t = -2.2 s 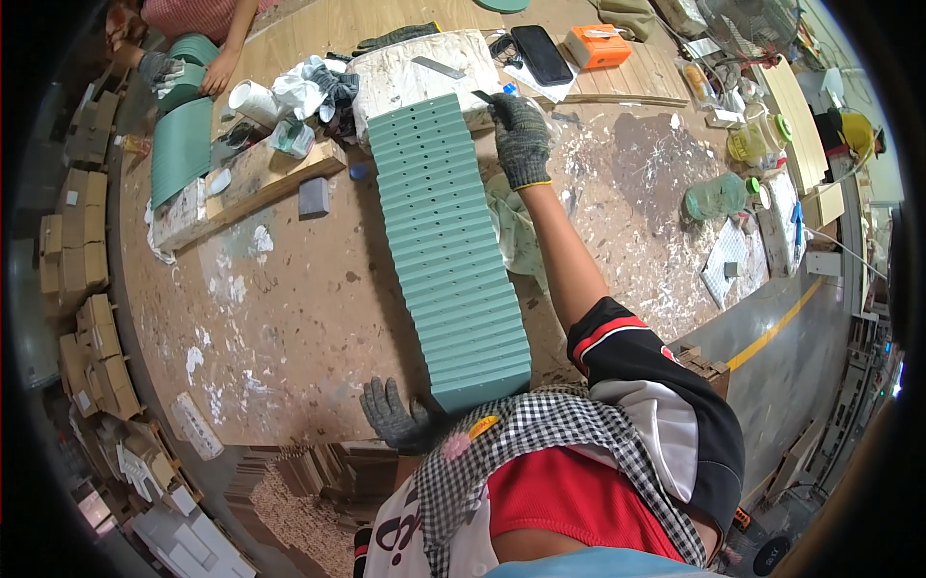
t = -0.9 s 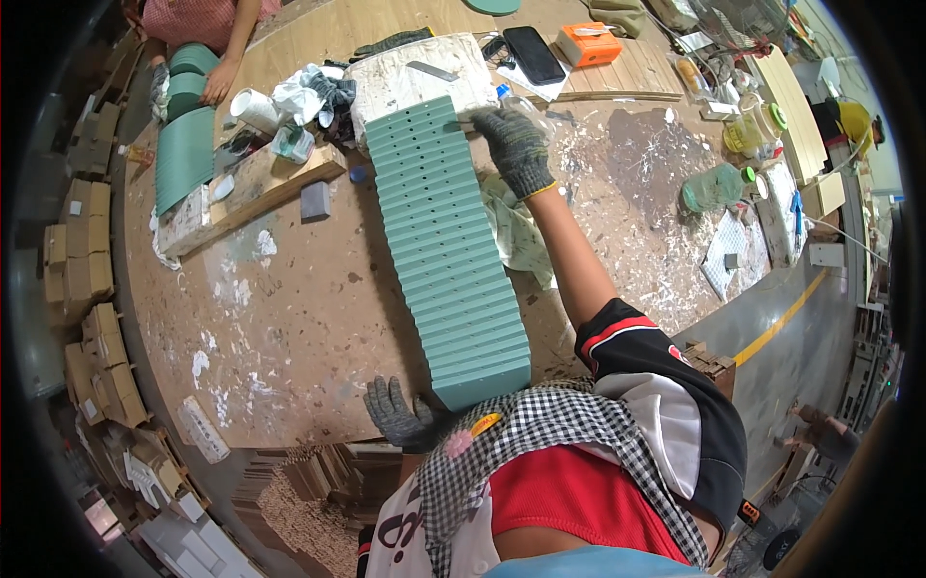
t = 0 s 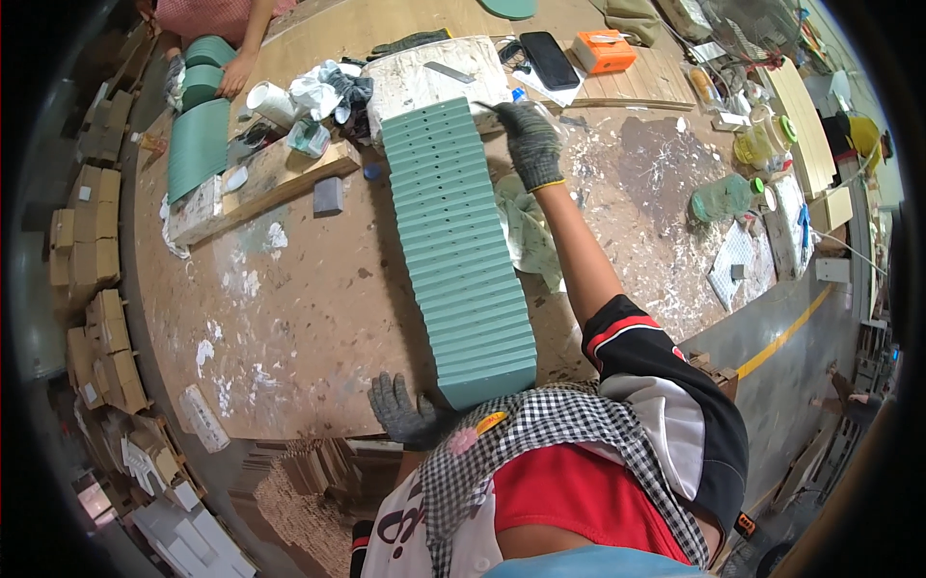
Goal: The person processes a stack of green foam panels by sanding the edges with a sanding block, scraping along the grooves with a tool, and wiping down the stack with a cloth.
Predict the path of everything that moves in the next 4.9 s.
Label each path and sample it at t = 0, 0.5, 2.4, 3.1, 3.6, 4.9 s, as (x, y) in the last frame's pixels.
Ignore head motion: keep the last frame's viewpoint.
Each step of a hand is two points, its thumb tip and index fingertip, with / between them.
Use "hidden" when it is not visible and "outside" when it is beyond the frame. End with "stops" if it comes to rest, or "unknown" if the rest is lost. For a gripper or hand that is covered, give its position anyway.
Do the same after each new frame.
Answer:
thin metal scraping blade: (486, 105) (407, 150) stops
right hand: (504, 118)/(496, 106) (432, 144)/(419, 137) (436, 151)/(425, 144) stops

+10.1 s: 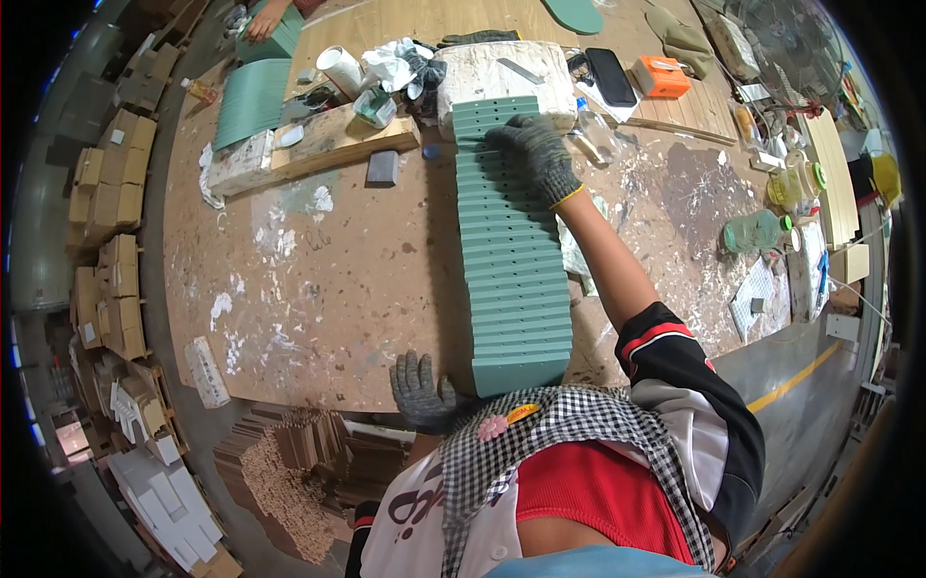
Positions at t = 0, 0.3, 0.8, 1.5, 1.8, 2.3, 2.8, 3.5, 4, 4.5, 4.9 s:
thin metal scraping blade: (476, 140) (477, 137) (491, 148) (487, 147) (490, 141) (537, 80) (554, 88) stops
white wiping cloth: (574, 249) (574, 249) (574, 249) (574, 249) (574, 249) (574, 249) (586, 237) (599, 252) (571, 232) (562, 225) (548, 232)
left hand: (443, 377)/(426, 358) (443, 377)/(426, 359) (444, 377)/(425, 360) (444, 377)/(426, 360) (443, 377)/(425, 359) (442, 377)/(425, 359) (460, 337)/(436, 311) (480, 274)/(446, 246) (496, 263)/(448, 227) (491, 259)/(453, 219) (498, 256)/(455, 220)
right hand: (503, 148)/(490, 138) (507, 138)/(496, 128) (515, 154)/(503, 145) (517, 145)/(504, 138) (514, 146)/(504, 140) (552, 85)/(547, 77) (575, 246)/(573, 223) (565, 216)/(569, 210) (551, 194)/(557, 186) (468, 225)/(470, 215) (543, 207)/(545, 204)

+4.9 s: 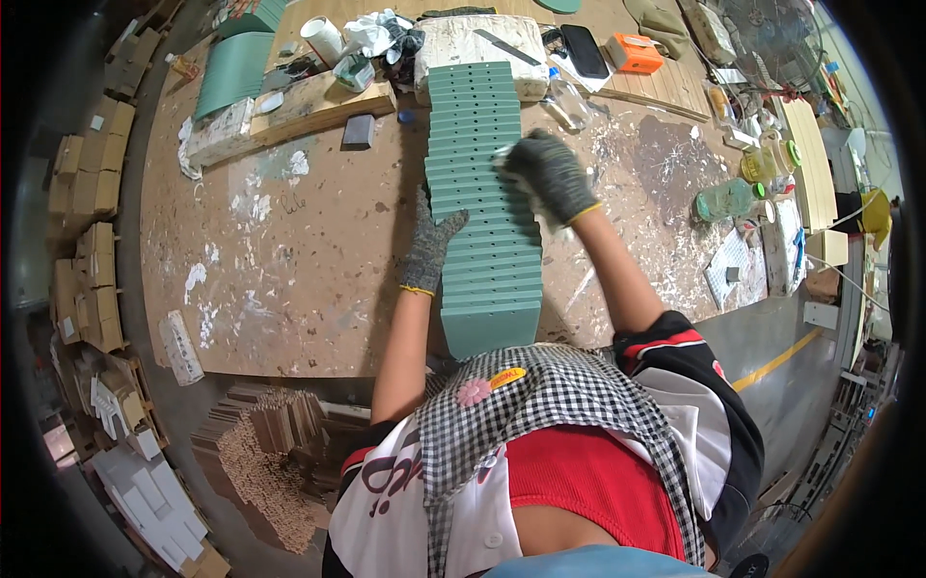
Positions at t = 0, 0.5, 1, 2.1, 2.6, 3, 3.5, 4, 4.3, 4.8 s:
stack of green foam panels: (483, 207) (483, 208) (484, 201) (478, 204) (483, 202) (486, 204) (480, 203) (473, 202) (439, 215) (478, 201)
white wiping cloth: (515, 168) (495, 158) (564, 206) (573, 186) (542, 157) (556, 152) (536, 130) (539, 167) (415, 88) (542, 96)
left hand: (468, 215)/(427, 183) (447, 216)/(423, 188) (465, 211)/(435, 184) (460, 211)/(426, 170) (470, 206)/(431, 168) (476, 203)/(444, 164) (473, 205)/(437, 171) (461, 208)/(427, 170) (402, 178)/(395, 161) (460, 174)/(431, 142)
right hand: (513, 165)/(515, 162) (439, 193)/(445, 157) (565, 194)/(568, 191) (564, 152)/(565, 148) (523, 158)/(528, 140) (508, 131)/(513, 130) (496, 136)/(503, 133) (519, 158)/(518, 147) (374, 107)/(374, 91) (519, 92)/(528, 83)

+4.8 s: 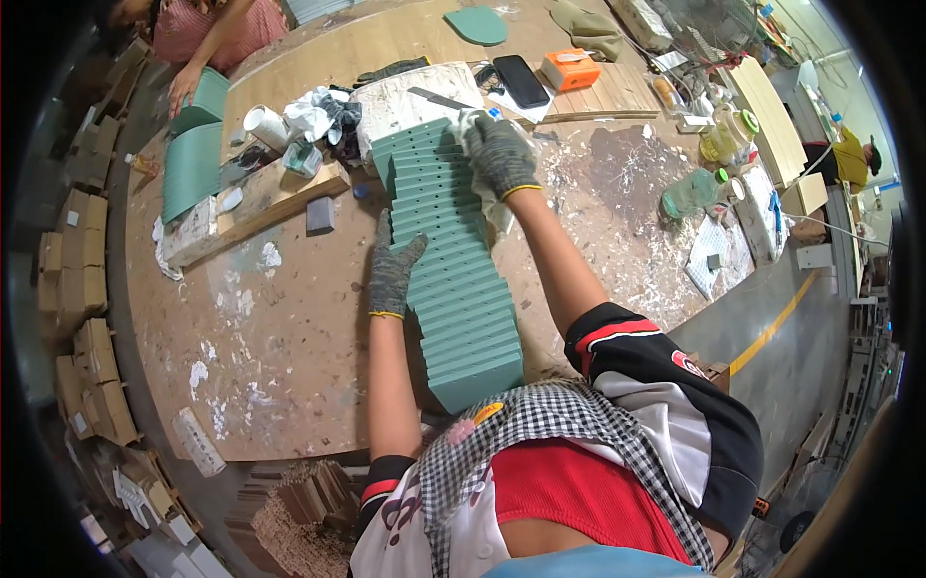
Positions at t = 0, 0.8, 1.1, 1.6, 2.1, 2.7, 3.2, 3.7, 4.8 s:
white wiping cloth: (485, 152) (412, 145) (491, 142) (451, 128) (404, 154) (424, 140) (525, 191) (463, 236) (555, 238)
left hand: (425, 239)/(391, 212) (413, 218)/(399, 193) (416, 213)/(369, 183) (420, 203)/(377, 164) (393, 201)/(360, 171) (406, 182)/(390, 158) (401, 215)/(358, 193) (443, 326)/(416, 277) (382, 189)/(372, 170)
right hand: (465, 144)/(472, 131) (357, 203)/(353, 196) (474, 154)/(466, 137) (444, 131)/(449, 118) (364, 171)/(361, 162) (359, 164)/(364, 155) (532, 170)/(525, 168) (380, 280)/(371, 265) (450, 172)/(444, 183)

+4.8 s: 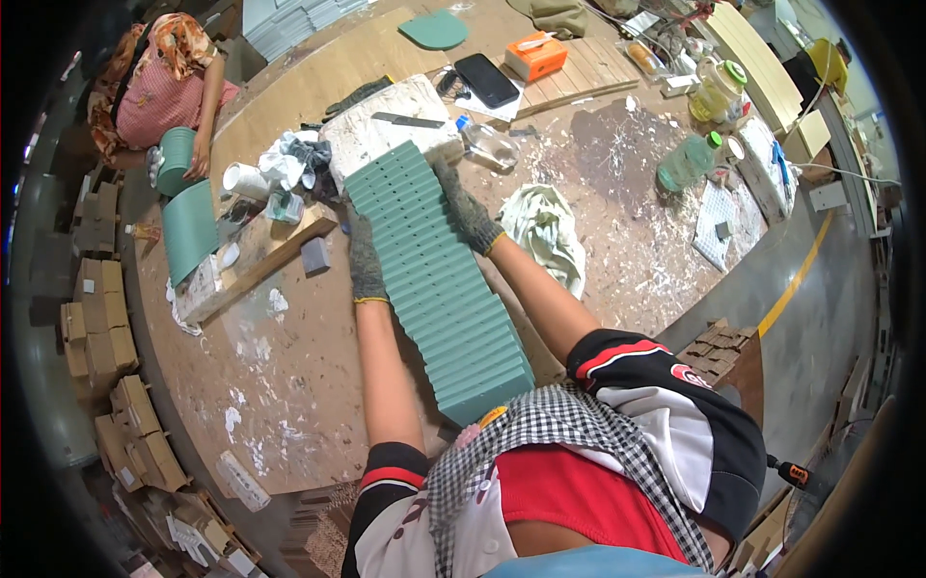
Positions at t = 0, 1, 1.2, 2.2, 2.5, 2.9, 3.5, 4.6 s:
stack of green foam panels: (434, 280) (451, 316) (445, 334) (447, 321) (456, 320) (464, 320) (429, 334) (461, 334)
small gray sanding block: (722, 230) (722, 230) (722, 230) (722, 230) (722, 230) (722, 230) (724, 230) (478, 224)
left hand: (371, 215)/(360, 197) (403, 216)/(380, 202) (391, 257)/(369, 237) (360, 244)/(366, 218) (365, 247)/(378, 231) (393, 241)/(396, 217) (369, 239)/(369, 232) (405, 245)/(401, 228)
right hand: (436, 186)/(435, 197) (513, 379)/(507, 330) (514, 379)/(496, 345) (448, 230)/(445, 198) (461, 230)/(448, 201) (490, 262)/(486, 226) (715, 213)/(728, 215) (484, 229)/(473, 198)

